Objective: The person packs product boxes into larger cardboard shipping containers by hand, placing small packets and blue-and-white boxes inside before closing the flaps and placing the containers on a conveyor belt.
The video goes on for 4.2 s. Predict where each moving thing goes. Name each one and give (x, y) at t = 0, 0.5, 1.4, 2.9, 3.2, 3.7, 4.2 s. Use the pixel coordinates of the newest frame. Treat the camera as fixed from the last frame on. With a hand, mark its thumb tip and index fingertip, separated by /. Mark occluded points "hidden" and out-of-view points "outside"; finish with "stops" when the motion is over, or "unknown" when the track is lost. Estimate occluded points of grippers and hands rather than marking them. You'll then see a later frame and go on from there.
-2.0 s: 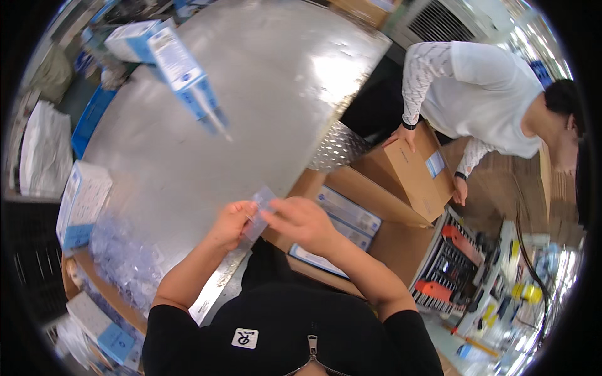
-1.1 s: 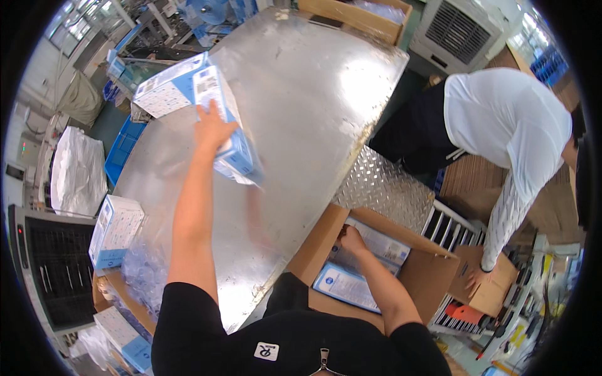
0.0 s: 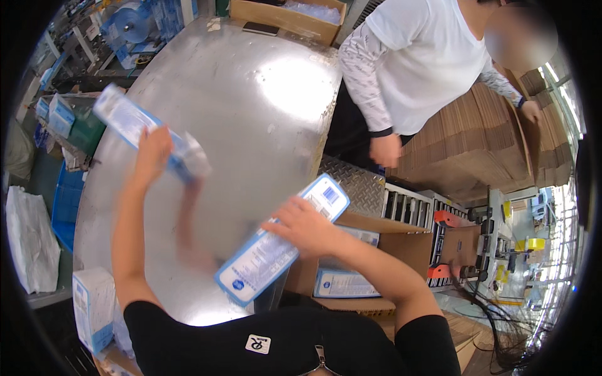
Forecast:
brown cardboard shipping carton: (362, 263) (362, 263) (362, 263) (390, 253) (424, 248) (472, 248) (474, 268)
blue-and-white product box: (280, 240) (300, 292) (402, 262) hidden hidden hidden hidden
blue-and-white product box: (143, 130) (265, 244) hidden hidden hidden hidden hidden
left hand: (164, 148)/(165, 143) (223, 227)/(221, 183) (336, 269)/(341, 259) (347, 244)/(337, 231) (384, 247)/(373, 234) (445, 229)/(440, 216) (331, 268)/(326, 268)
right hand: (295, 246)/(266, 224) (287, 273)/(263, 261) (402, 276)/(411, 247) (404, 250)/(410, 248) (428, 238)/(432, 236) (451, 238)/(458, 234) (407, 364)/(420, 363)

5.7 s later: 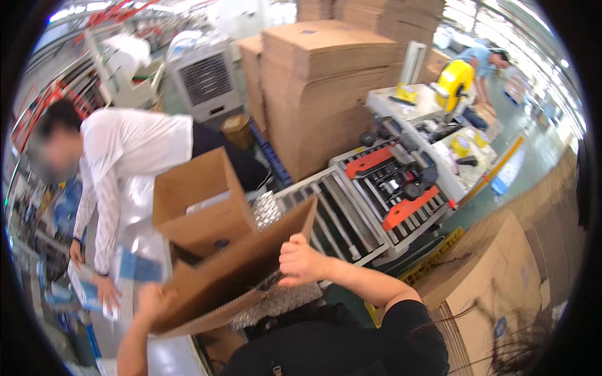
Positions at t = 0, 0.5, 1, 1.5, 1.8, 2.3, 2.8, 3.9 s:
brown cardboard shipping carton: (235, 273) (219, 283) (257, 279) (227, 283) (263, 271) (281, 260) (246, 262) (216, 267)
left hand: (174, 296)/(163, 296) (193, 365)/(205, 340) (201, 288)/(218, 282) (277, 300)/(273, 275) (245, 280)/(235, 261) (237, 293)/(232, 297) (161, 309)/(150, 305) (162, 308)/(151, 304)
right hand: (280, 284)/(293, 272) (238, 305)/(231, 298) (283, 273)/(275, 249) (337, 237)/(328, 241) (309, 253)/(308, 227) (314, 243)/(310, 236) (265, 236)/(262, 215) (161, 270)/(156, 255)

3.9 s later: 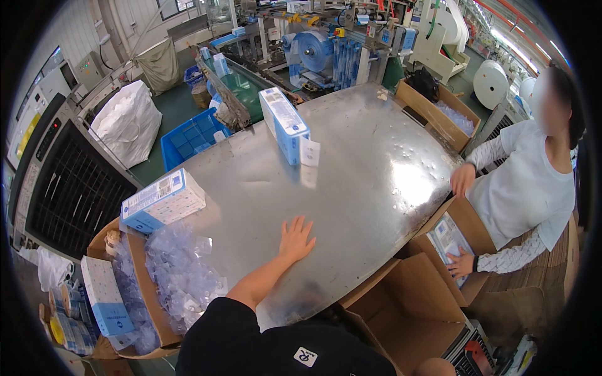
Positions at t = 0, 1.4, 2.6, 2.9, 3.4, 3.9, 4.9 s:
blue-and-white product box: (285, 124) (336, 181) (382, 298) (454, 361) (403, 319) (373, 321) hidden
blue-and-white product box: (221, 65) (221, 65) (351, 223) (444, 289) (350, 334) (369, 330) (369, 330)
blue-and-white product box: hidden hidden (374, 167) (374, 167) (374, 167) (334, 137) (369, 258)
blue-and-white product box: hidden hidden hidden hidden (286, 87) (286, 87) (354, 226)
left hand: (313, 239)/(309, 222) (343, 236)/(343, 224) (336, 231)/(357, 202) (390, 273)/(422, 258) (323, 320)/(328, 315) (317, 148)/(331, 136) (304, 211)/(313, 201)
right hand: (429, 316)/(439, 298) (427, 335)/(455, 307) (391, 315)/(407, 282) outside/(453, 365) (410, 342)/(425, 313) (360, 319)/(367, 301) (352, 273)/(342, 248)

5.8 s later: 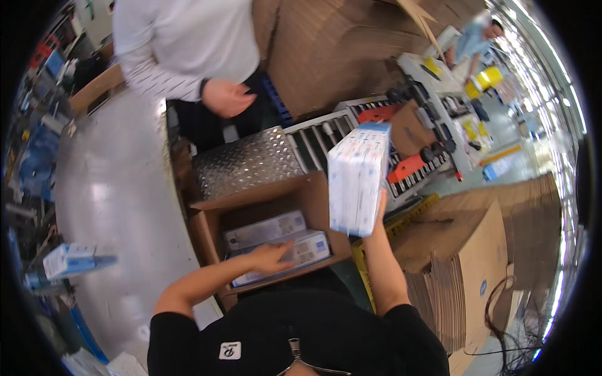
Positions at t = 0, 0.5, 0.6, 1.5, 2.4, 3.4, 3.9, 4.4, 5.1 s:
blue-and-white product box: (359, 179) (263, 217) (259, 212) hidden (274, 206) hidden hidden hidden hidden
blue-and-white product box: (282, 256) (278, 264) (268, 258) (276, 247) (276, 247) (276, 247) (276, 247) (276, 247) hidden
blue-and-white product box: (71, 260) (71, 260) (71, 260) (71, 260) (71, 260) (164, 278) (186, 288) (374, 191) (342, 168)
blue-and-white product box: hidden hidden (43, 274) (43, 274) (43, 274) (81, 253) (125, 281) (273, 225) (239, 232)
left hand: (291, 266)/(293, 243) (274, 250)/(266, 246) (259, 255)/(252, 245) (162, 374)/(164, 373) (197, 342)/(198, 338) (96, 236)/(93, 233) (151, 279)/(121, 250) (268, 237)/(271, 196) (285, 235)/(283, 222)
right hand: (382, 186)/(364, 175) (277, 227)/(260, 218) (278, 227)/(261, 214) (236, 231)/(230, 230) (227, 231)/(228, 226) (185, 267)/(160, 284) (199, 286)/(174, 286) (398, 196)/(375, 182) (369, 216)/(363, 179)

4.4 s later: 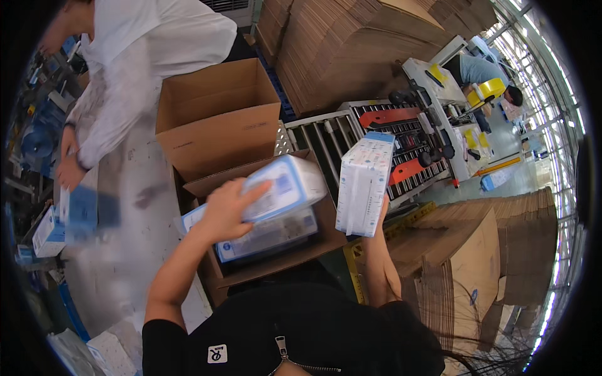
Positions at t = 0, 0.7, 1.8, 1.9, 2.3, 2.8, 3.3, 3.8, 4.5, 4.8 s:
brown cardboard shipping carton: (263, 226) (263, 226) (301, 204) (301, 200) (304, 203) (360, 149) (412, 128) (419, 139) hidden hidden
blue-and-white product box: (365, 183) (330, 149) (291, 201) (291, 201) hidden hidden hidden hidden hidden hidden
blue-and-white product box: (259, 197) (228, 215) (286, 175) (286, 175) hidden hidden hidden hidden hidden hidden
brown cardboard shipping carton: (473, 277) (473, 277) (473, 277) (473, 277) (473, 277) (473, 277) (473, 277) (469, 288) (398, 183) (350, 183)
left hand: (256, 221)/(262, 180) (275, 224)/(274, 212) (269, 230)/(266, 210) (284, 224)/(284, 209) (274, 219)/(276, 198) (318, 169)/(299, 161) (371, 131)/(358, 120) (285, 252)/(280, 250) (291, 184)/(298, 177) (221, 224)/(219, 216)
right hand: (390, 193)/(368, 178) (357, 204)/(354, 168) (354, 255)/(332, 223) (353, 243)/(329, 207) (345, 187)/(359, 183) (372, 137)/(380, 131) (379, 153)/(384, 144) (433, 279)/(445, 266) (358, 252)/(374, 237) (331, 207)/(346, 179)

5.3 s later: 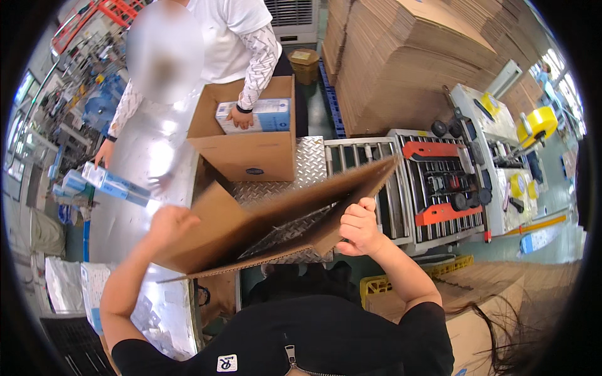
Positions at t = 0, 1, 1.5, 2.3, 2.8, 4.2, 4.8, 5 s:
brown cardboard shipping carton: (277, 226) (265, 222) (256, 213) (281, 207) (240, 209) (220, 189) stops
blue-and-white product box: hidden hidden (69, 183) (69, 183) (65, 185) (85, 203) (346, 183) (303, 154)
blue-and-white product box: hidden hidden hidden (57, 185) (57, 185) (134, 200) (218, 187) (243, 243)
left hand: (190, 216)/(180, 219) (212, 214)/(228, 211) (277, 249)/(273, 216) (241, 231)/(237, 234) (111, 169)/(105, 167) (136, 218)/(120, 196) (198, 219)/(200, 185) (245, 254)/(255, 236)
right hand: (330, 247)/(349, 237) (301, 234)/(300, 205) (380, 208)/(368, 208) (342, 209)/(340, 199) (301, 197)/(308, 172) (171, 227)/(152, 223) (373, 200)/(359, 186) (318, 201)/(326, 176)

